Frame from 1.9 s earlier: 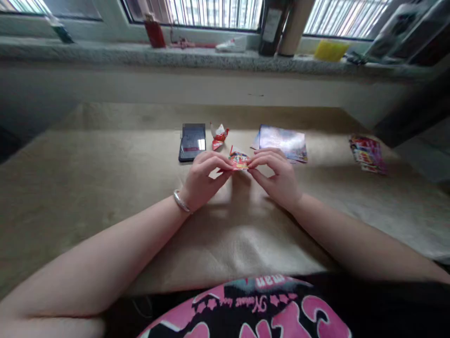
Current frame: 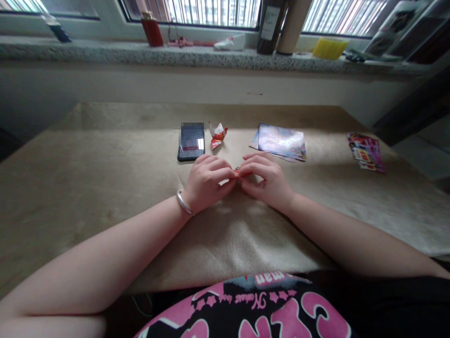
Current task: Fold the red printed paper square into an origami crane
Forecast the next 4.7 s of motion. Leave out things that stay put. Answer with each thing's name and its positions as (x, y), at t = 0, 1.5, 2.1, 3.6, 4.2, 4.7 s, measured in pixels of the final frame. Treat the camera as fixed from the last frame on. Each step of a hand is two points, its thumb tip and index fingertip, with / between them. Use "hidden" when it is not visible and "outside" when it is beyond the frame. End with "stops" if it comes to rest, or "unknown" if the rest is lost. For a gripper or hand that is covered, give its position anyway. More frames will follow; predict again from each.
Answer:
red printed origami paper: (237, 173) (239, 168) (239, 165) (233, 157) (232, 151) (236, 151)
left hand: (237, 178)/(235, 180) (235, 177)/(232, 181) (234, 175)/(233, 174) (223, 165)/(225, 165) (225, 164)/(229, 161) (223, 161)/(219, 158)
right hand: (244, 179)/(239, 179) (250, 175)/(247, 176) (249, 172)/(247, 174) stops

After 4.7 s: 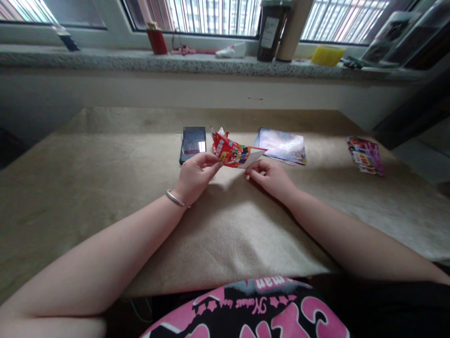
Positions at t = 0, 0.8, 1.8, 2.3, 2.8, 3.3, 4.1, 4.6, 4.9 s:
red printed origami paper: (236, 154) (236, 156) (235, 158) (240, 174) (238, 174) (238, 167) (235, 164) stops
left hand: (224, 164)/(220, 161) (228, 169)/(227, 158) (225, 166)/(227, 162) (233, 186)/(241, 169) (231, 185)/(239, 174) (228, 176)/(230, 162) (229, 171)/(229, 157) (232, 170)/(232, 165) (232, 169)/(233, 164)
right hand: (248, 172)/(247, 174) (249, 166)/(247, 160) (250, 164)/(253, 148) (248, 167)/(247, 152) (242, 174)/(243, 154) unknown

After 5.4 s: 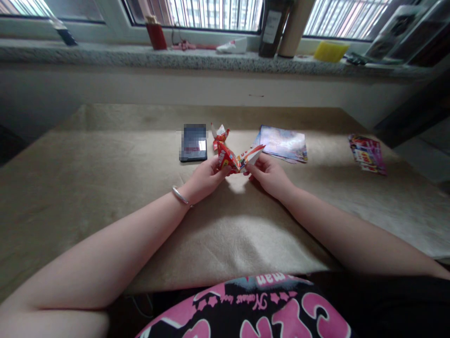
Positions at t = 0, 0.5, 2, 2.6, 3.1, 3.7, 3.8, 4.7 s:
red printed origami paper: (237, 161) (238, 163) (237, 164) (238, 163) (238, 164) (238, 168) stops
left hand: (235, 167)/(236, 166) (239, 175)/(240, 169) (234, 181)/(235, 181) (239, 174)/(243, 168) (241, 176)/(243, 172) (239, 171)/(236, 169) (238, 170)/(235, 166) (235, 172)/(237, 169)
right hand: (243, 165)/(243, 163) (241, 169)/(242, 168) (235, 180)/(239, 172) (235, 179)/(236, 172) (242, 168)/(243, 171) stops

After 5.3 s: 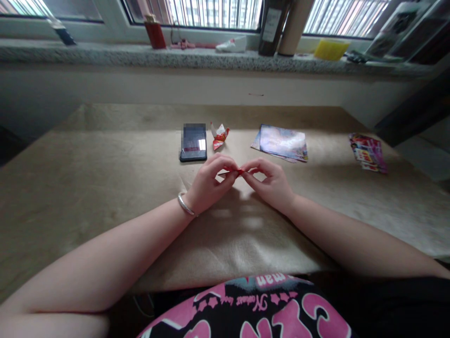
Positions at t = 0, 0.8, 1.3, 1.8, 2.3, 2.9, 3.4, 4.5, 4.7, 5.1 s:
left hand: (236, 173)/(239, 173) (237, 177)/(241, 176) (241, 174)/(242, 169) (238, 174)/(243, 162) (231, 175)/(235, 159) (232, 178)/(236, 177) (234, 180)/(236, 178) (234, 184)/(243, 178) (235, 185)/(242, 178) (230, 185)/(238, 176)
right hand: (243, 175)/(242, 173) (243, 176)/(242, 177) (238, 173)/(242, 171) (239, 172)/(242, 166) (243, 173)/(239, 161) (237, 179)/(236, 169) (238, 183)/(237, 169) (244, 178)/(237, 178) (244, 180)/(235, 179) (245, 180)/(242, 179)

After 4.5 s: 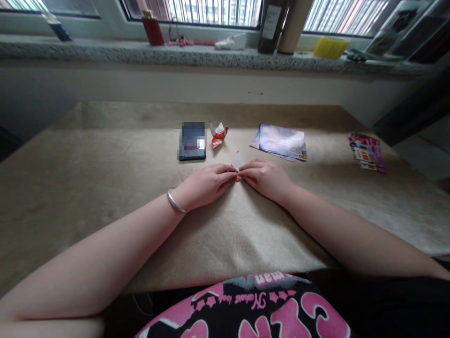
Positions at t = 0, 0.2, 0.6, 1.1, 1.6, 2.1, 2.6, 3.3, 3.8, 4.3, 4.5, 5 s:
red printed origami paper: (237, 168) (237, 168) (237, 167) (237, 168) (236, 164) (237, 169) (237, 169) (238, 169) (237, 169) (235, 172) (234, 172) (235, 178)
left hand: (233, 182)/(241, 177) (233, 183)/(241, 177) (229, 183)/(237, 174) (225, 184)/(232, 176) (227, 188)/(241, 179) (224, 186)/(242, 182) (225, 186)/(240, 177) (229, 183)/(235, 174) (223, 183)/(232, 175) (226, 182)/(232, 185) (225, 182)/(234, 178) (226, 179)/(229, 178)
right hand: (242, 177)/(235, 177) (242, 178)/(234, 178) (243, 178)/(240, 177) (248, 178)/(244, 179) (241, 179)/(232, 171) (241, 173)/(234, 160) (241, 171)/(235, 158) (249, 176)/(246, 178) (246, 178)/(247, 177) (241, 184)/(241, 172) (239, 184)/(239, 172) (245, 182)/(239, 180)

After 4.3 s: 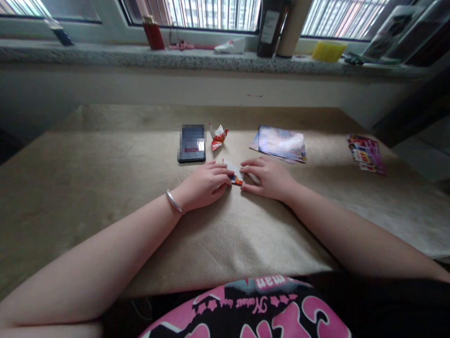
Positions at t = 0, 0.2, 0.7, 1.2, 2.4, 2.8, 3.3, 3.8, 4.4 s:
left hand: (226, 185)/(231, 187) (225, 184)/(234, 181) (226, 182)/(229, 180) (231, 185)/(228, 183) (226, 179)/(231, 175) (225, 180)/(227, 181) (227, 179)/(223, 181) (219, 179)/(215, 180) (214, 179)/(213, 181)
right hand: (241, 187)/(240, 174) (239, 187)/(239, 174) (245, 185)/(239, 182) (242, 183)/(241, 184) (241, 180)/(238, 174) (241, 181)/(239, 180) (240, 181)/(242, 182) (249, 182)/(250, 182) (248, 182)/(249, 183)

